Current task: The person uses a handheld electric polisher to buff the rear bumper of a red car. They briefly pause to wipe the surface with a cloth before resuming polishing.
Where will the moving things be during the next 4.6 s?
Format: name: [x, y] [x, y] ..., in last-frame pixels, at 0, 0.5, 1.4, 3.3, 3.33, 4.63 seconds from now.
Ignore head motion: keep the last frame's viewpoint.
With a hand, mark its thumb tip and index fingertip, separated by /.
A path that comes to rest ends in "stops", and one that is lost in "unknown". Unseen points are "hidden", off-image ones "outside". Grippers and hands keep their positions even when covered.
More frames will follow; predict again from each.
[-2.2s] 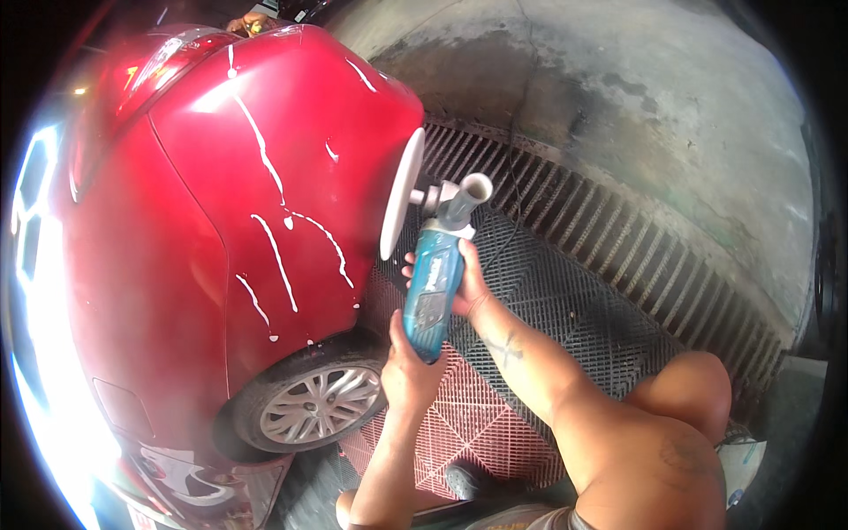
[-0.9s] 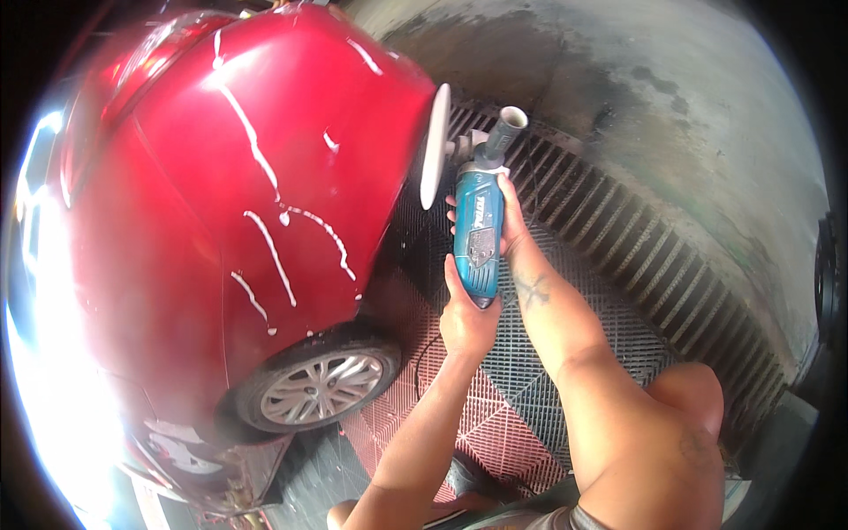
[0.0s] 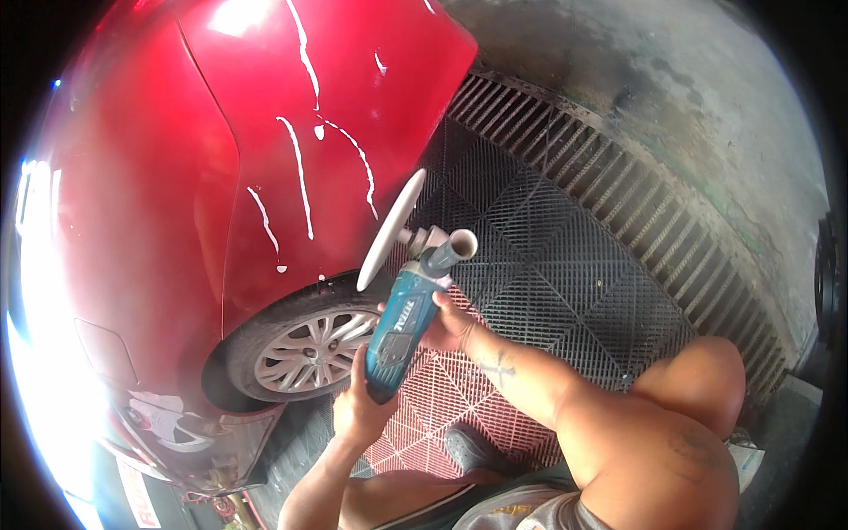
teal electric polisher with white pad: [413, 291] [427, 265] [415, 290] [431, 249] [428, 254] [400, 307]
left hand: [395, 400]/[356, 346] [389, 375]/[360, 311] [391, 396]/[355, 337] [393, 365]/[362, 291] [391, 372]/[359, 297] [375, 416]/[338, 354]
right hand: [439, 291]/[390, 297] [452, 265]/[405, 264] [436, 290]/[395, 291] [466, 241]/[407, 240] [461, 248]/[404, 247] [421, 309]/[380, 306]

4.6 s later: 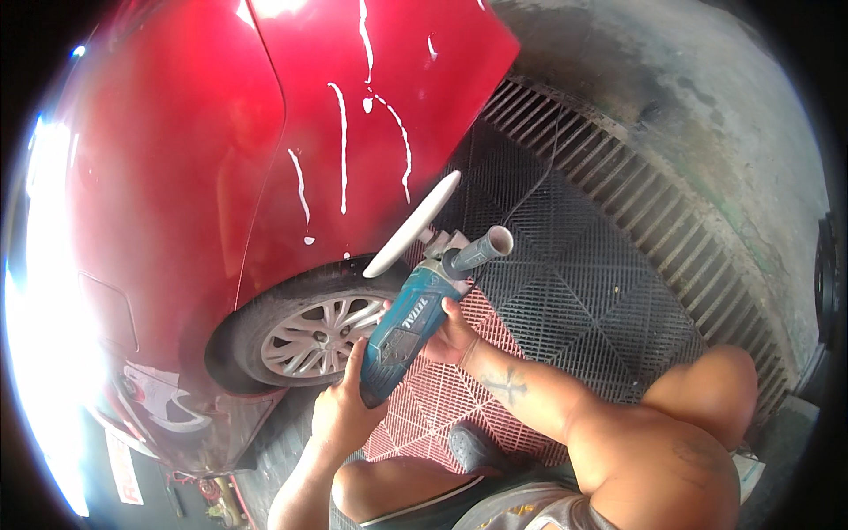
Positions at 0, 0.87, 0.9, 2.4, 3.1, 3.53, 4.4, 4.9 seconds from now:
teal electric polisher with white pad: [423, 294] [562, 132] [553, 138] [469, 234] [297, 325] [352, 308] [313, 302] [367, 306]
left hand: [386, 405]/[355, 337] [523, 266]/[480, 198] [516, 274]/[473, 206] [446, 341]/[402, 289] [332, 414]/[290, 379] [324, 405]/[293, 367] [287, 411]/[257, 366] [304, 386]/[286, 336]
right hand: [444, 297]/[401, 292] [568, 136]/[515, 132] [561, 143]/[509, 140] [488, 227]/[449, 225] [281, 381]/[321, 306] [336, 341]/[335, 322] [303, 343]/[304, 314] [377, 311]/[354, 297]

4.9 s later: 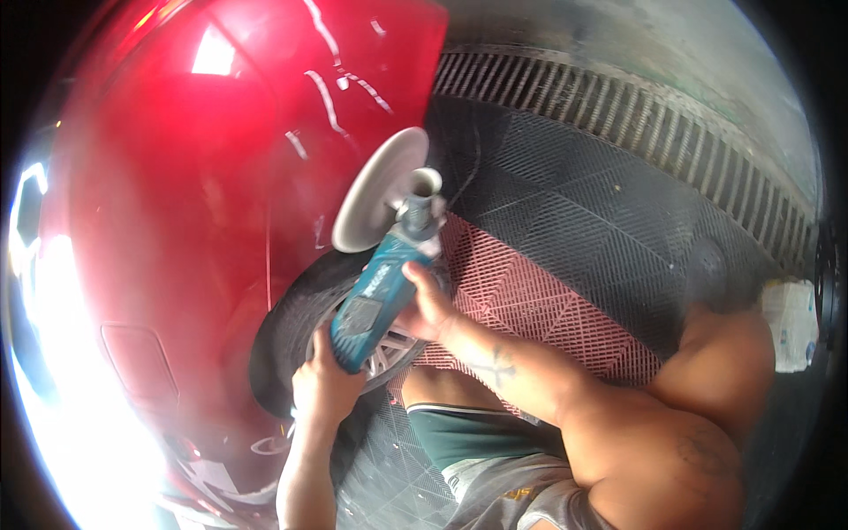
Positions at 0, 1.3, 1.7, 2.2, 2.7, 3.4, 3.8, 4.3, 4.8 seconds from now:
teal electric polisher with white pad: [395, 258] [569, 162] [568, 170] [591, 207] [620, 226] [568, 263] stops
left hand: [356, 369]/[324, 321] [562, 274]/[516, 221] [562, 291]/[523, 237] [597, 314]/[597, 294] [600, 308]/[593, 288] [441, 222]/[409, 213] [451, 214]/[417, 203] [430, 229]/[400, 217] [380, 225]/[377, 218]
right hand: [405, 262]/[380, 264] [623, 150]/[570, 135] [615, 160]/[566, 153] [624, 202]/[590, 218] [609, 266]/[638, 260] [546, 261]/[553, 251] [412, 241]/[383, 234] [410, 215]/[386, 205] [405, 216]/[385, 205]

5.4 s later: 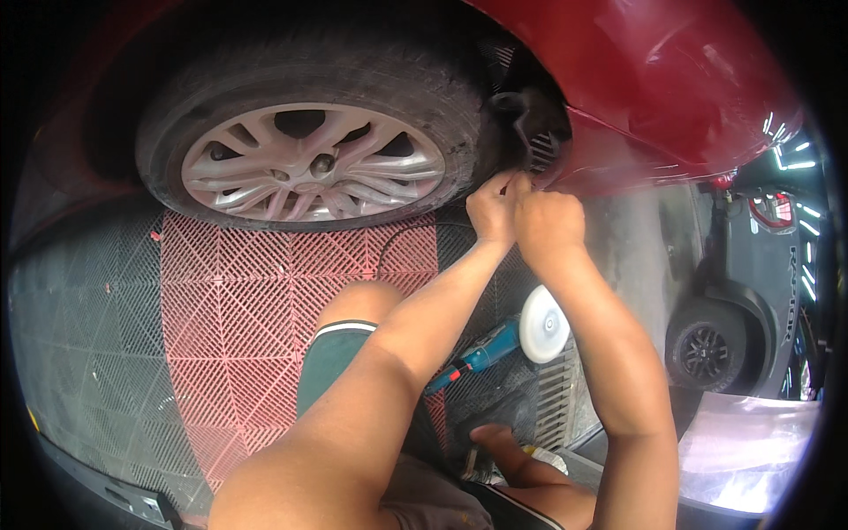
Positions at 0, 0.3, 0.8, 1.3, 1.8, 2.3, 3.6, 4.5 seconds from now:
teal electric polisher with white pad: [510, 337] [510, 337] [510, 337] [510, 337] [510, 337] [510, 337] [589, 329] [513, 220]
left hand: [520, 174]/[517, 174] [524, 193]/[523, 184] [531, 158]/[529, 154] [536, 141]/[537, 170] [507, 171]/[513, 155] [527, 192]/[506, 157] [495, 408]/[501, 378] [403, 346]/[374, 271]
right hand: [535, 222]/[535, 184] [527, 217]/[533, 183] [526, 222]/[530, 194] [520, 221]/[525, 219] [457, 403]/[459, 365] [465, 392]/[480, 367] [586, 354]/[574, 308] [576, 344]/[578, 247]

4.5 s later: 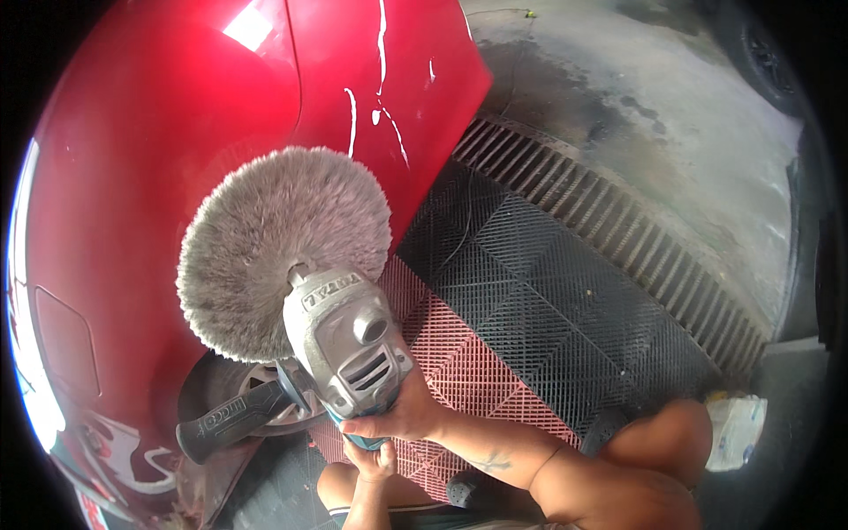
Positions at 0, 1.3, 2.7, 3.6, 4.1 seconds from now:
teal electric polisher with white pad: [334, 342] [303, 317] [392, 231] [260, 383] [333, 273]
left hand: [394, 444]/[346, 413] [390, 397]/[344, 376] [450, 361]/[379, 324] [365, 437]/[322, 416] [391, 389]/[323, 359]
right hand: [344, 427]/[354, 322] [326, 379]/[340, 287] [384, 225]/[411, 178] [274, 454]/[279, 355] [316, 289]/[335, 239]

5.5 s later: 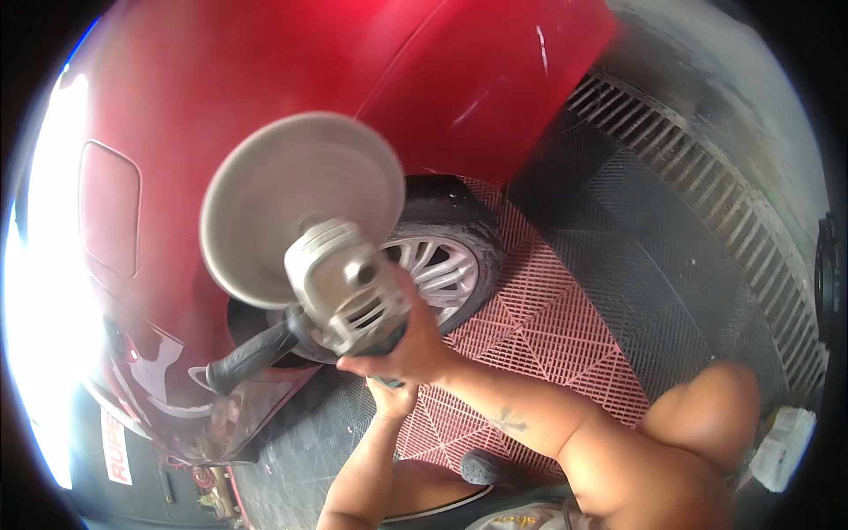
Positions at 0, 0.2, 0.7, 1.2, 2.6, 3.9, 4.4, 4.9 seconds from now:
teal electric polisher with white pad: [341, 289] [438, 259] [431, 253] [419, 263] [414, 266] [551, 155] [455, 214] [538, 115]
left hand: [420, 370]/[382, 341] [428, 365]/[380, 330] [432, 357]/[387, 325] [434, 357]/[384, 330] [390, 369]/[351, 331] [528, 290]/[476, 242] [480, 345]/[417, 308] [527, 271]/[453, 216]
right hand: [346, 366]/[370, 258] [425, 314]/[429, 263] [437, 315]/[433, 249] [443, 326]/[427, 280] [446, 333]/[410, 285] [571, 150]/[567, 138] [468, 258]/[505, 196] [550, 103]/[580, 88]

